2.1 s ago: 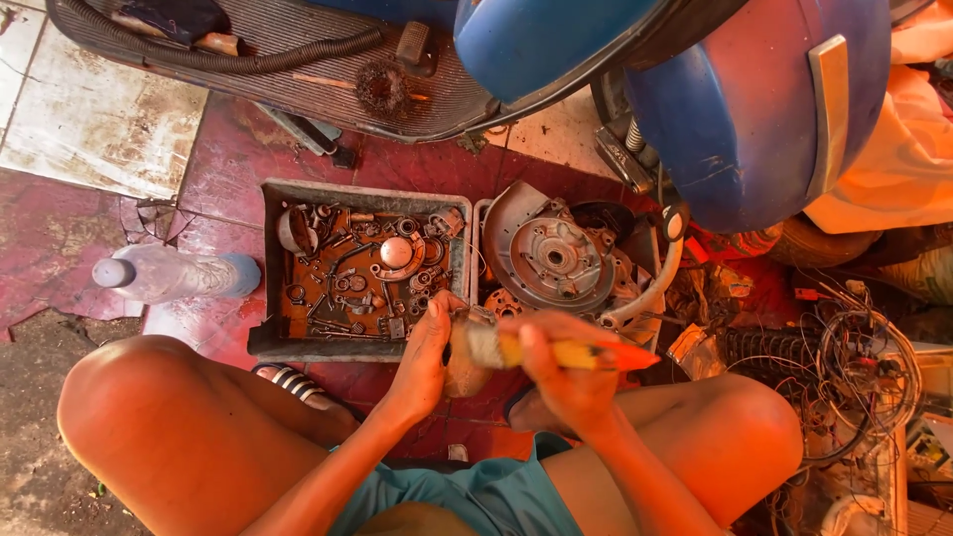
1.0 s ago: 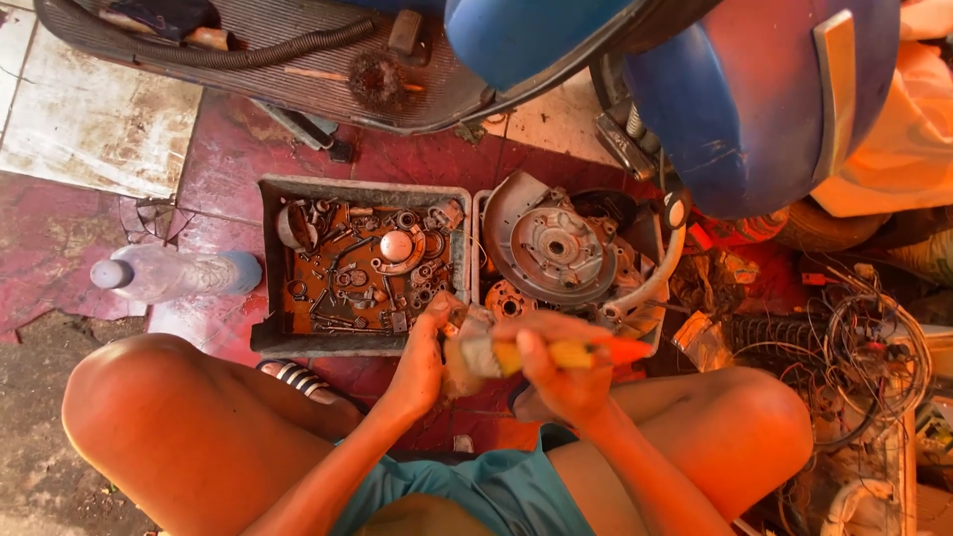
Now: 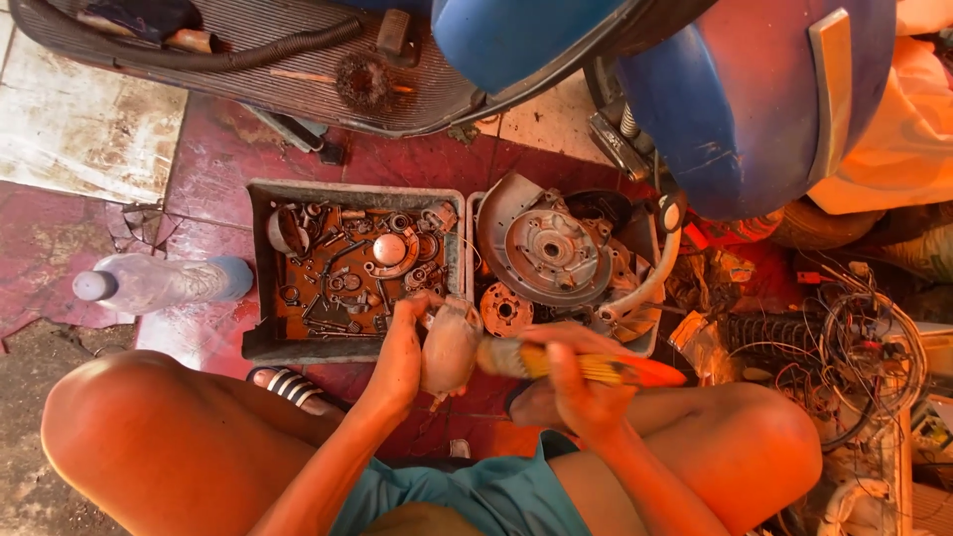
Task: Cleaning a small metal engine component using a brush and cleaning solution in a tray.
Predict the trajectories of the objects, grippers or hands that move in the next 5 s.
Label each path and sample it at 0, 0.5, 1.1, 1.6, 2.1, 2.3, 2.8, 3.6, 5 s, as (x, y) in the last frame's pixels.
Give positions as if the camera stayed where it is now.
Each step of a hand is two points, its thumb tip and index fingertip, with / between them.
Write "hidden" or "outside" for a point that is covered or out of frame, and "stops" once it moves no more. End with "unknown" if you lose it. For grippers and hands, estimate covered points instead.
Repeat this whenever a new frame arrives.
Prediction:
paintbrush with yellow and red handle: (578, 366) (531, 439) (533, 445) (544, 407) (543, 383) (519, 450) (498, 442) (502, 449) (498, 463)
small rounded metal engine component: (450, 348) (437, 339) (458, 352) (468, 364) (466, 370) (456, 364) (451, 361) (451, 353) (445, 348)
left hand: (426, 312)/(442, 299) (396, 299)/(424, 299) (427, 309)/(456, 313) (446, 313)/(455, 306) (447, 325)/(453, 345) (432, 321)/(443, 339) (428, 318)/(432, 318) (418, 318)/(438, 324) (401, 312)/(428, 309)
right hand: (553, 347)/(533, 338) (487, 431)/(486, 419) (502, 401)/(507, 377) (515, 360)/(516, 355) (513, 341)/(513, 345) (480, 414)/(485, 392) (467, 390)/(480, 372) (470, 394)/(480, 366) (464, 408)/(470, 373)

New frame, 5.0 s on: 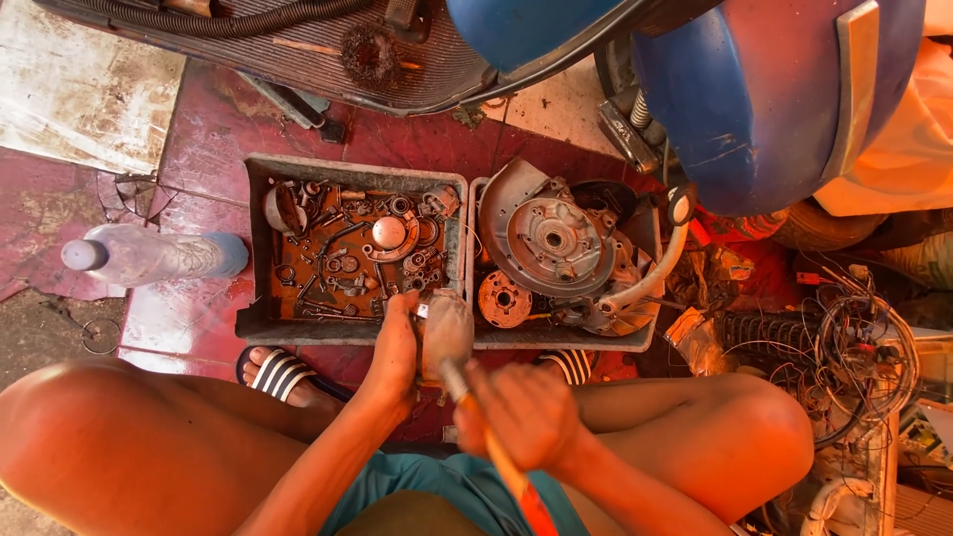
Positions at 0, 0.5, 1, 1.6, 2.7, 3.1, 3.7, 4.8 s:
paintbrush with yellow and red handle: (497, 454) (517, 435) (523, 409) (520, 393) (485, 424) (476, 418) (476, 413) (535, 407)
small rounded metal engine component: (445, 335) (435, 326) (432, 320) (427, 320) (402, 303) (395, 302) (386, 299) (416, 310)
left hand: (402, 296)/(430, 295) (394, 293)/(415, 288) (386, 295)/(409, 287) (387, 297)/(426, 299) (368, 296)/(414, 281) (356, 296)/(401, 278) (350, 291)/(391, 274) (370, 288)/(429, 277)
right hand: (465, 397)/(473, 361) (473, 403)/(472, 381) (487, 364)/(481, 352) (478, 356)/(474, 365) (457, 382)/(463, 368) (447, 380)/(462, 366) (448, 383)/(461, 360) (493, 373)/(490, 377)

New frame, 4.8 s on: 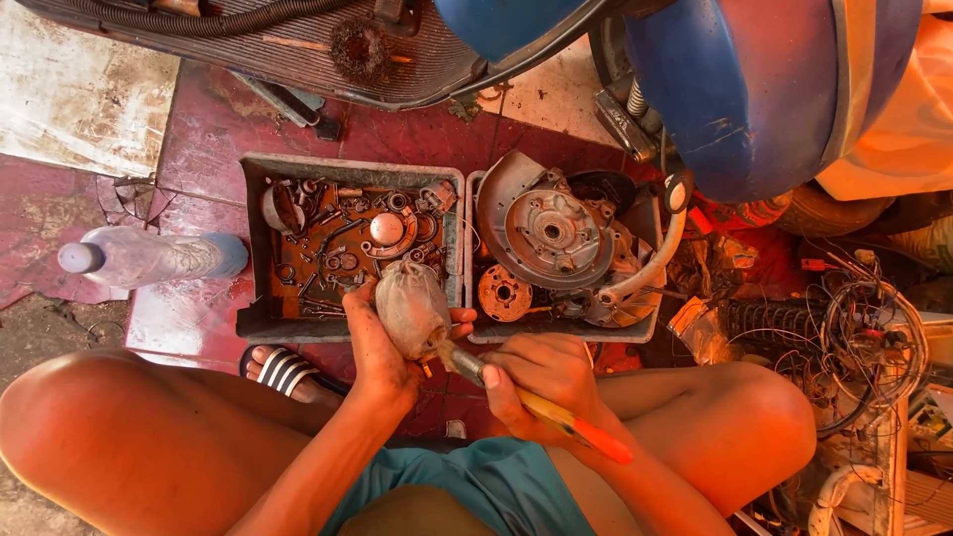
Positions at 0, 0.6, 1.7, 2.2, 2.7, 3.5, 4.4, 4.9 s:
paintbrush with yellow and red handle: (532, 402) (556, 369) (484, 453) (486, 441) (503, 414) (511, 461) (577, 369) (579, 333)
small rounded metal engine component: (412, 308) (434, 337) (455, 351) (452, 343) (452, 351) (445, 342) (452, 366) (462, 375)
left hand: (366, 287)/(424, 275) (416, 278)/(461, 316) (426, 307)/(450, 323) (424, 302)/(434, 296) (427, 303)/(448, 302) (412, 293)/(442, 302) (445, 328)/(467, 308) (447, 326)/(450, 359)
right hand: (489, 369)/(486, 373) (512, 344)/(503, 323) (449, 414)/(464, 404) (459, 387)/(470, 384) (478, 359)/(488, 336) (478, 424)/(473, 404) (546, 326)/(522, 325) (544, 299)/(548, 334)

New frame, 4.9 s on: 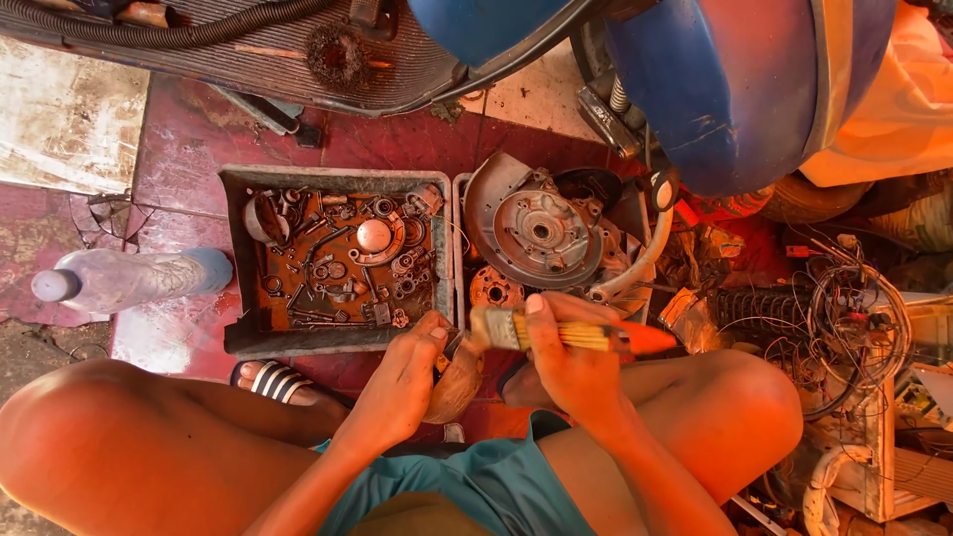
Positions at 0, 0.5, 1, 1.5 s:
paintbrush with yellow and red handle: (569, 333) (562, 375) (559, 366) (556, 381)
left hand: (438, 332)/(442, 364) (414, 327)/(450, 327) (418, 320)/(451, 314) (420, 319)/(450, 305)
right hand: (532, 301)/(538, 336) (526, 335)/(527, 363) (531, 321)/(500, 341) (527, 331)/(499, 342)

